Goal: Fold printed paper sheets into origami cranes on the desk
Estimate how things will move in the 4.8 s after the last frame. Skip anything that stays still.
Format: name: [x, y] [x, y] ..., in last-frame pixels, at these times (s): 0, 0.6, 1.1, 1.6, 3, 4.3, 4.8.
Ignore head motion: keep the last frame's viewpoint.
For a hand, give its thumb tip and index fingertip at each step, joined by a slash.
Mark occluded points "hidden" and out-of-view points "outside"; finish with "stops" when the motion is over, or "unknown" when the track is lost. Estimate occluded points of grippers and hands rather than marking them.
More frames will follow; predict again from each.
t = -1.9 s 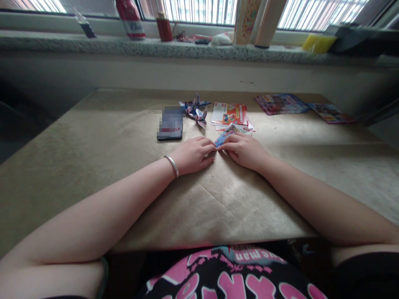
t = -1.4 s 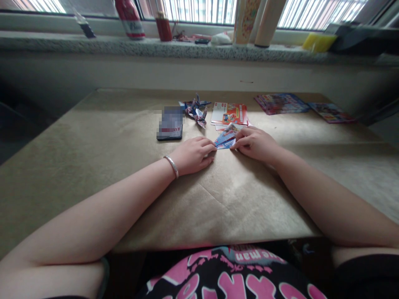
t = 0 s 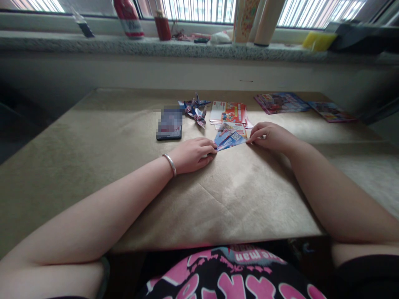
left hand: [212, 158]/[216, 156] [213, 158]/[218, 154] [215, 158]/[220, 151] [202, 156]/[210, 158] [208, 159]/[214, 155] stops
right hand: [252, 140]/[247, 143] [238, 143]/[230, 146] [232, 148]/[223, 150] [232, 148]/[223, 151] [218, 150]/[226, 123] [230, 143]/[240, 117] [239, 140]/[247, 114]

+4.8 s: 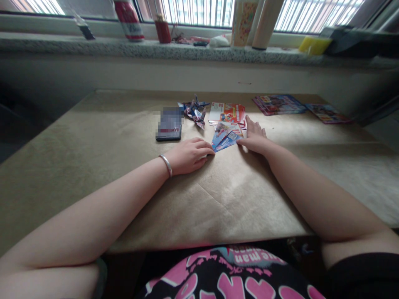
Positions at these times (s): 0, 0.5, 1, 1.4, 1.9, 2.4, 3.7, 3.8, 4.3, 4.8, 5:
folded blue and red printed paper sheet: [225, 136] [225, 136] [222, 137] [223, 137] [225, 135] [225, 136] [217, 145] [217, 145] [219, 146] [215, 147] [215, 148]
left hand: [206, 159]/[215, 156] [206, 158]/[214, 156] [207, 159]/[216, 156] [207, 158]/[217, 157] [207, 158]/[216, 158] [205, 157]/[213, 159] [209, 157]/[213, 145] [209, 157]/[213, 145] [208, 157]/[211, 144] [209, 157]/[213, 144] [209, 153]/[212, 137]
right hand: [237, 141]/[245, 116] [244, 137]/[253, 114] [220, 149]/[228, 121] [227, 146]/[232, 120] [238, 140]/[245, 117] [244, 134]/[247, 115] [233, 136]/[226, 134] [234, 134]/[228, 135] [230, 140]/[231, 145] [219, 157]/[214, 147] [219, 157]/[211, 145]

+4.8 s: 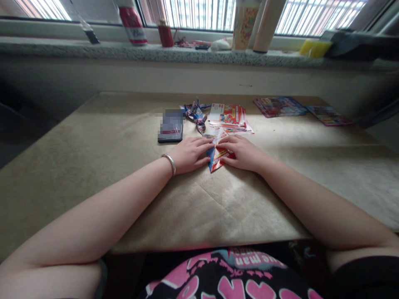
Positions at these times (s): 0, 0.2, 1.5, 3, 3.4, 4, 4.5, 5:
folded blue and red printed paper sheet: [216, 149] [216, 150] [215, 147] [220, 148] [219, 147] [221, 142] stops
left hand: [211, 159]/[215, 146] [210, 155]/[213, 139] [202, 136]/[203, 144] [204, 156]/[203, 152] [200, 153]/[199, 154] [197, 149]/[196, 151] [199, 148]/[209, 143] [208, 155]/[214, 148]
right hand: [220, 160]/[215, 149] [220, 159]/[213, 147] [225, 156]/[221, 155] [240, 153]/[235, 152] [242, 154]/[232, 150] [244, 147]/[241, 149] [238, 142]/[242, 145] [235, 145]/[237, 142]

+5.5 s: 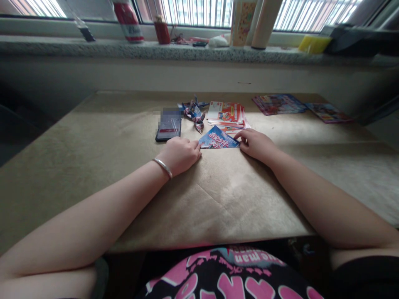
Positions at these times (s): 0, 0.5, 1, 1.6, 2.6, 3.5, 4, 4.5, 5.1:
left hand: [201, 154]/[199, 148] [202, 152]/[203, 145] [199, 148]/[197, 142] [196, 146]/[204, 143] [208, 170]/[218, 157] [207, 148]/[207, 150] [207, 149]/[208, 144] [208, 152]/[212, 151] [207, 149]/[211, 148]
right hand: [242, 143]/[235, 140] [239, 142]/[236, 137] [237, 141]/[236, 139] [234, 149]/[233, 150] [229, 156]/[228, 156] [227, 152]/[225, 149] [225, 152]/[217, 150] [225, 152]/[222, 152] [225, 149]/[222, 150]

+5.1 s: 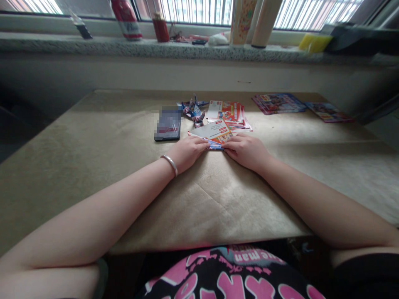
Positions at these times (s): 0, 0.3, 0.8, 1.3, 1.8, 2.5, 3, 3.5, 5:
left hand: [207, 149]/[211, 147] [207, 149]/[212, 147] [206, 149]/[211, 147] [207, 150]/[210, 147] [208, 151]/[210, 147] [213, 160]/[216, 146] [213, 159]/[216, 146] [214, 159]/[217, 145] [219, 164]/[223, 148]
right hand: [225, 149]/[223, 149] [226, 149]/[223, 150] [226, 149]/[223, 150] [231, 149]/[227, 151] [233, 149]/[229, 151] [237, 148]/[229, 150] [237, 148]/[232, 151] [236, 148]/[231, 150] [243, 150]/[236, 153]

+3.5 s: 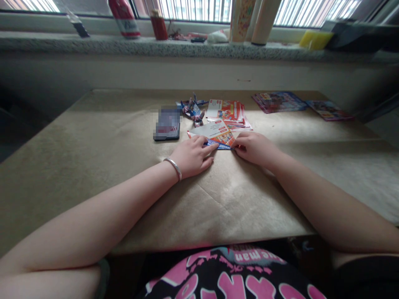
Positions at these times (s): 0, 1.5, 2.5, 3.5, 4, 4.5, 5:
left hand: [213, 159]/[217, 145] [219, 163]/[223, 148] [219, 163]/[223, 147] [216, 164]/[219, 151] [201, 156]/[203, 154] [198, 156]/[197, 156] [206, 148]/[209, 148]
right hand: [236, 147]/[231, 150] [242, 150]/[236, 152] [237, 148]/[229, 151] [232, 151]/[229, 154] [232, 151]/[227, 154] [234, 150]/[232, 153] [224, 149]/[220, 149]

